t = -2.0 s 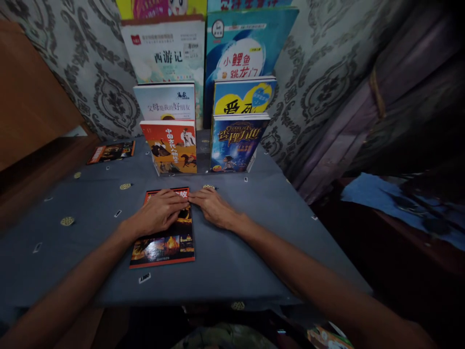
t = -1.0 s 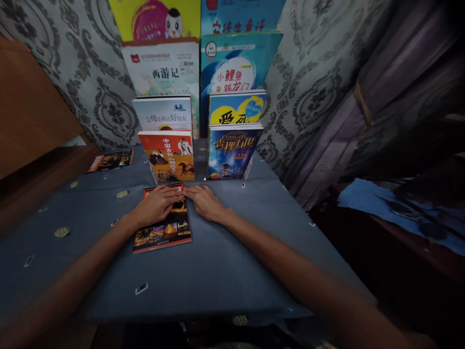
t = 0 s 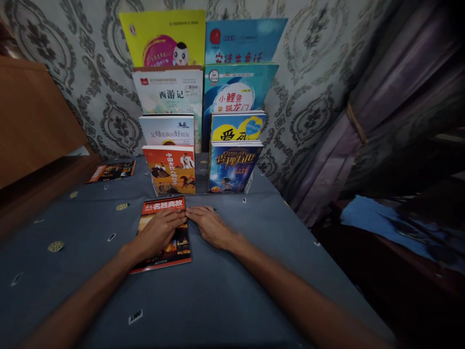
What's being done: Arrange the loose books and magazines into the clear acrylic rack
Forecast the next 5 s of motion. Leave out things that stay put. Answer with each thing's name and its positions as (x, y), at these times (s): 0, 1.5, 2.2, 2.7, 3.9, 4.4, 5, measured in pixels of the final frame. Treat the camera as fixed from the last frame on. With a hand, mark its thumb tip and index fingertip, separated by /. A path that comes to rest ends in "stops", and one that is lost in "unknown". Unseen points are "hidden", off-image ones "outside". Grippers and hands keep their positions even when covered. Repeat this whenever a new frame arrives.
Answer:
red-bannered Great Wall book: (163, 233) (162, 230) (163, 231) (162, 231) (154, 232) stops
left hand: (177, 225)/(189, 222) (174, 232)/(187, 233) (175, 235)/(187, 238) (174, 239)/(186, 244) (168, 230)/(183, 228) stops
right hand: (197, 223)/(180, 214) (198, 228)/(180, 225) (198, 232)/(181, 230) (197, 233)/(181, 234) (193, 227)/(176, 218) (197, 245)/(181, 242) (193, 250)/(179, 250)

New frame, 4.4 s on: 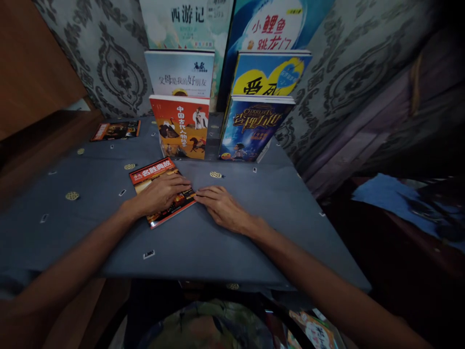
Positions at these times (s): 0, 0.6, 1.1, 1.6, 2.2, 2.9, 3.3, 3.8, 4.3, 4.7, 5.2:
red-bannered Great Wall book: (163, 190) (163, 190) (161, 189) (154, 196) (153, 190) stops
left hand: (177, 191)/(192, 190) (178, 191)/(192, 189) (181, 192)/(193, 187) (186, 188)/(186, 184) (183, 182)/(189, 176) (177, 189)/(190, 188) (177, 190)/(191, 190) (179, 192)/(190, 194) (177, 193)/(188, 197) (176, 196)/(186, 201) (168, 215)/(185, 210)
right hand: (205, 205)/(189, 202) (201, 209)/(188, 208) (206, 202)/(193, 201) (201, 206)/(188, 203) (200, 193)/(186, 185) (201, 194)/(185, 185) (200, 195)/(185, 189) (201, 198)/(185, 192) (202, 200)/(184, 195) (201, 201)/(184, 198) (195, 208)/(180, 207)

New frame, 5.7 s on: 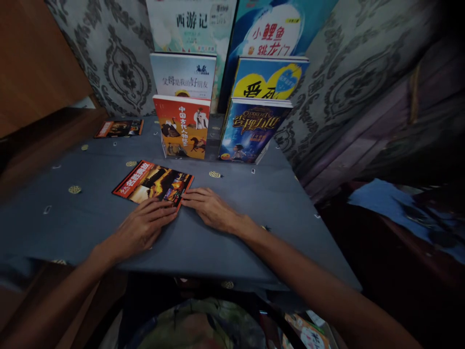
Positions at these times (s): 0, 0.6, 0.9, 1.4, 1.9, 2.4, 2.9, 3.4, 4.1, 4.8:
red-bannered Great Wall book: (154, 188) (153, 188) (154, 191) (152, 191) (155, 188) (178, 175) (176, 191) (183, 193) (180, 158) (177, 119)
left hand: (163, 223)/(181, 217) (138, 206)/(136, 199) (138, 201)/(134, 195) (132, 191)/(131, 183) (137, 191)/(136, 182) (155, 182)/(156, 167) (168, 186)/(174, 186) (169, 191)/(178, 187) (166, 157)/(169, 155) (159, 121)/(161, 114)
right hand: (193, 207)/(178, 205) (191, 193)/(182, 187) (185, 209)/(177, 205) (178, 224)/(172, 221) (184, 205)/(177, 187) (200, 182)/(194, 173) (202, 188)/(190, 188) (194, 198)/(187, 188) (203, 165)/(197, 155) (205, 122)/(200, 114)

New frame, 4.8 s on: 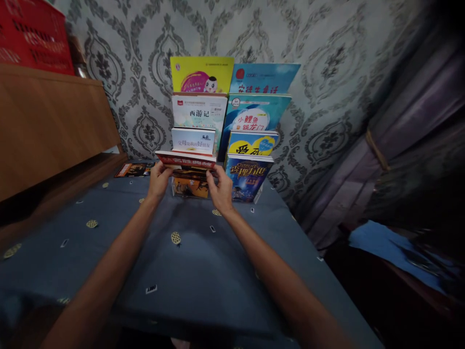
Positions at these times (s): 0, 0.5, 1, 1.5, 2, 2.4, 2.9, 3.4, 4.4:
red-bannered Great Wall book: (187, 169) (191, 174) stops
left hand: (174, 170)/(176, 164) (178, 174)/(178, 170) (174, 180)/(173, 172) (173, 179)/(177, 177) (174, 177)/(176, 179) (174, 176)/(176, 179) (174, 176)/(175, 179) (173, 177)/(175, 178) (165, 181)/(169, 176)
right hand: (208, 172)/(205, 166) (209, 175)/(205, 171) (209, 182)/(207, 173) (206, 186)/(206, 174) (211, 184)/(205, 175) (212, 182)/(204, 177) (212, 182)/(204, 178) (212, 181)/(205, 178) (206, 189)/(210, 177)

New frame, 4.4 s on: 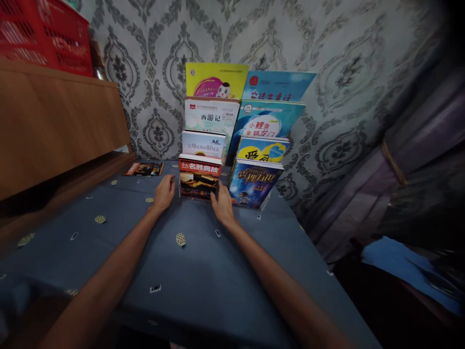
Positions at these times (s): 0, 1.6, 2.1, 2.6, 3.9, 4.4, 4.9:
orange lion-cover animal book: (144, 169) (146, 169) (146, 169) (145, 182) (146, 212) (173, 229) (193, 231)
left hand: (173, 182)/(176, 178) (164, 170)/(162, 173) (157, 176)/(161, 173) (146, 196)/(159, 192) (153, 199)/(153, 192) (181, 218)/(183, 206) (181, 202)/(188, 200)
right hand: (213, 193)/(217, 180) (197, 222)/(192, 217) (197, 220)/(192, 217) (196, 220)/(191, 217) (195, 219)/(191, 216) (201, 211)/(193, 207) (210, 212)/(201, 204)

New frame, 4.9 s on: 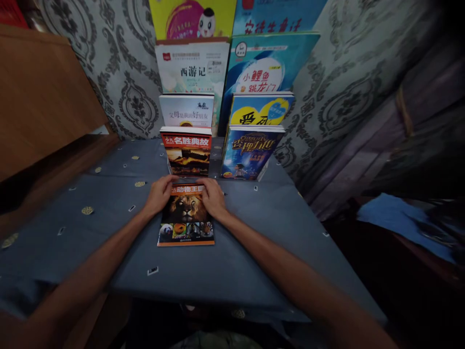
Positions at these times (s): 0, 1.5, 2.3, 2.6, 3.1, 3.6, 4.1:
left hand: (172, 183)/(180, 180) (189, 193)/(193, 191) (193, 194)/(203, 189) (194, 193)/(203, 189) (197, 199)/(202, 193) (191, 191)/(196, 185) (193, 200)/(204, 197)
right hand: (204, 190)/(194, 183) (200, 196)/(197, 187) (207, 196)/(200, 192) (207, 197)/(199, 192) (210, 213)/(202, 205) (203, 205)/(195, 197) (206, 209)/(197, 203)

